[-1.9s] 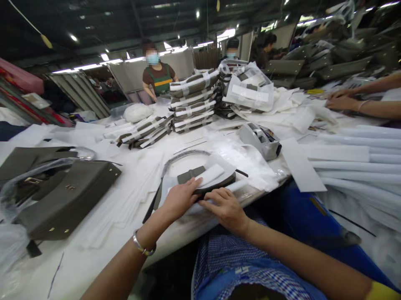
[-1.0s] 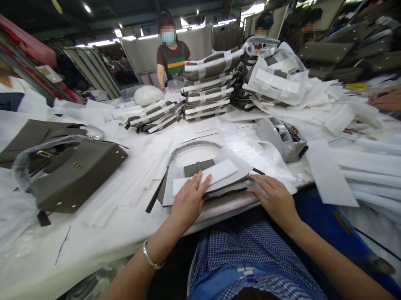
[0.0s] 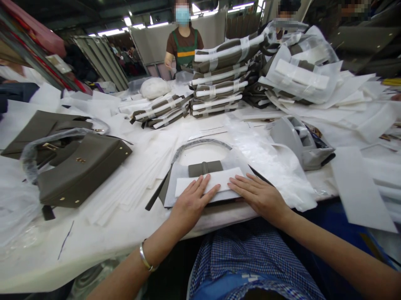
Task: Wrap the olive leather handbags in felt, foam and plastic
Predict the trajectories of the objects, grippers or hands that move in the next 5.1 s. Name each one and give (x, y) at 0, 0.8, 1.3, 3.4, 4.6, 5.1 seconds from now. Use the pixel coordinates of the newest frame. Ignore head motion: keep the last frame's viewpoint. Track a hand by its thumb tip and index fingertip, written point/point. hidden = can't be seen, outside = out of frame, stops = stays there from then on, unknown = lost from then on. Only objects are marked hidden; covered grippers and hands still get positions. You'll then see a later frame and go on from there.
olive leather handbag with felt and foam padding: (208, 178) (208, 178) (206, 180) (200, 175) (206, 187) (207, 184)
thin white wrapping strip: hidden (269, 192) (261, 192) (247, 222) hidden (221, 143)
left hand: (202, 198)/(219, 186) (215, 199)/(228, 186) (213, 200)/(228, 187) (210, 192)/(219, 178) (225, 206)/(232, 192) (222, 201)/(231, 189)
right hand: (241, 194)/(228, 185) (271, 200)/(270, 184) (254, 197)/(250, 194) (225, 182)/(223, 176) unknown

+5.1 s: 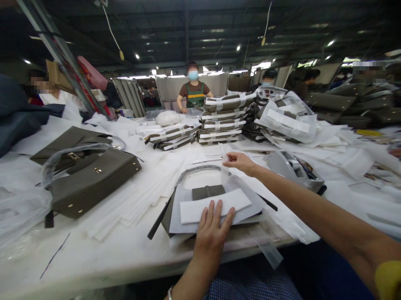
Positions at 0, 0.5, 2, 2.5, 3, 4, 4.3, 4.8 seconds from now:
olive leather handbag with felt and foam padding: (211, 203) (207, 196) (205, 196) (206, 195) stops
thin white wrapping strip: (224, 167) (232, 189) (242, 210) (242, 208) (245, 212) (248, 234) (255, 238) (249, 230)
left hand: (225, 224)/(234, 210) (218, 215)/(227, 200) (235, 216)/(238, 200) (233, 217)/(239, 201) (233, 218)/(239, 202) (234, 217)/(239, 202) (233, 216)/(239, 202) (232, 218)/(237, 200)
right hand: (222, 164)/(223, 160) (240, 196)/(238, 199) (218, 189)/(214, 181) (236, 192)/(229, 190) (269, 239)/(258, 224) (264, 253)/(251, 250) (261, 237)/(254, 227) (247, 218)/(239, 217)

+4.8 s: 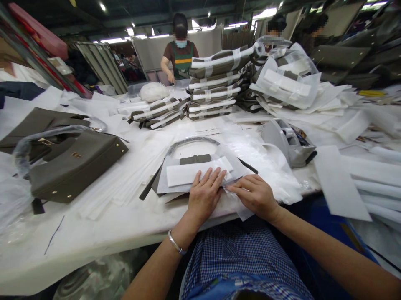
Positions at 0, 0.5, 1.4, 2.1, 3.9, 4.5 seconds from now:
thin white wrapping strip: (236, 198) (235, 194) (233, 201) (229, 176) (224, 169) (226, 169)
piece of clear tape: hidden hidden hidden hidden (292, 137) (313, 161)
right hand: (235, 188)/(227, 188) (233, 188)/(226, 186) (245, 209)/(234, 207) (238, 179)/(229, 180) (296, 124)/(293, 130) (314, 158)/(316, 163)

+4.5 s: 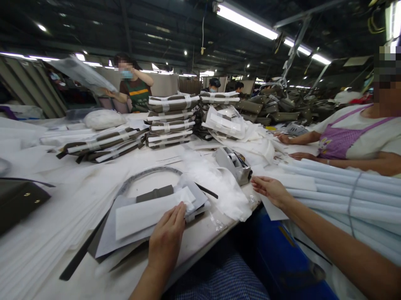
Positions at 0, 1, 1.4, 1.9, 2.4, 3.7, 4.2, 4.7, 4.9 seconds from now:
piece of clear tape: (250, 179) (188, 203) (183, 202) (182, 200) (176, 193) (178, 189) hidden hidden hidden
right hand: (250, 177)/(252, 180) (193, 207)/(198, 203) (185, 201)/(183, 202) (184, 204)/(181, 200) (180, 201)/(175, 188) (175, 188)/(174, 188) (173, 180)/(173, 181) (170, 193)/(174, 193) (169, 191)/(171, 191)

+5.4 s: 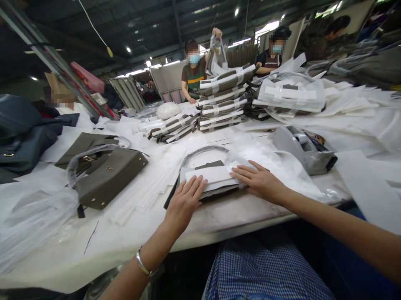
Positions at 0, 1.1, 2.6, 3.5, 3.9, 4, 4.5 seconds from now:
olive leather handbag with felt and foam padding: (210, 176) (207, 168) (221, 179) (230, 184) (230, 180) stops
thin white wrapping strip: (237, 173) (226, 155) (247, 163) (252, 167) (254, 169) (254, 171) (257, 173)
thin white wrapping strip: hidden (263, 159) (214, 165) (208, 166) (210, 177) (212, 182) (216, 187)
left hand: (200, 197)/(208, 181) (196, 190)/(194, 176) (219, 201)/(224, 192) (226, 207)/(233, 198) (225, 208)/(232, 198) (226, 209)/(232, 198) (222, 211)/(223, 200)
right hand: (246, 185)/(230, 176) (256, 176)/(252, 170) (213, 166)/(210, 164) (202, 159)/(206, 159) (211, 181)/(207, 182) (219, 188)/(211, 191) (234, 203)/(219, 202)

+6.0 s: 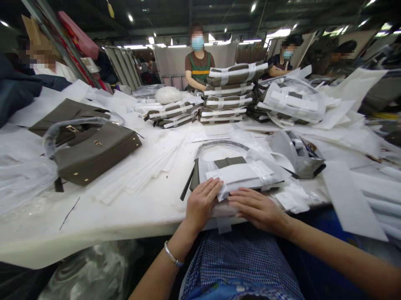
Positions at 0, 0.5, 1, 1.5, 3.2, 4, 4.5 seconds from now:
thin white wrapping strip: (218, 185) (226, 222) (228, 216) (222, 182) (218, 181) stops
piece of clear tape: hidden hidden hidden hidden hidden (314, 172) (299, 181)
left hand: (215, 195)/(223, 182) (215, 195)/(225, 185) (216, 196)/(226, 186) (217, 197)/(221, 192) (214, 194)/(220, 181) stops
right hand: (237, 213)/(226, 204) (235, 227)/(223, 225) (242, 219)/(228, 219) (225, 173)/(221, 176) unknown

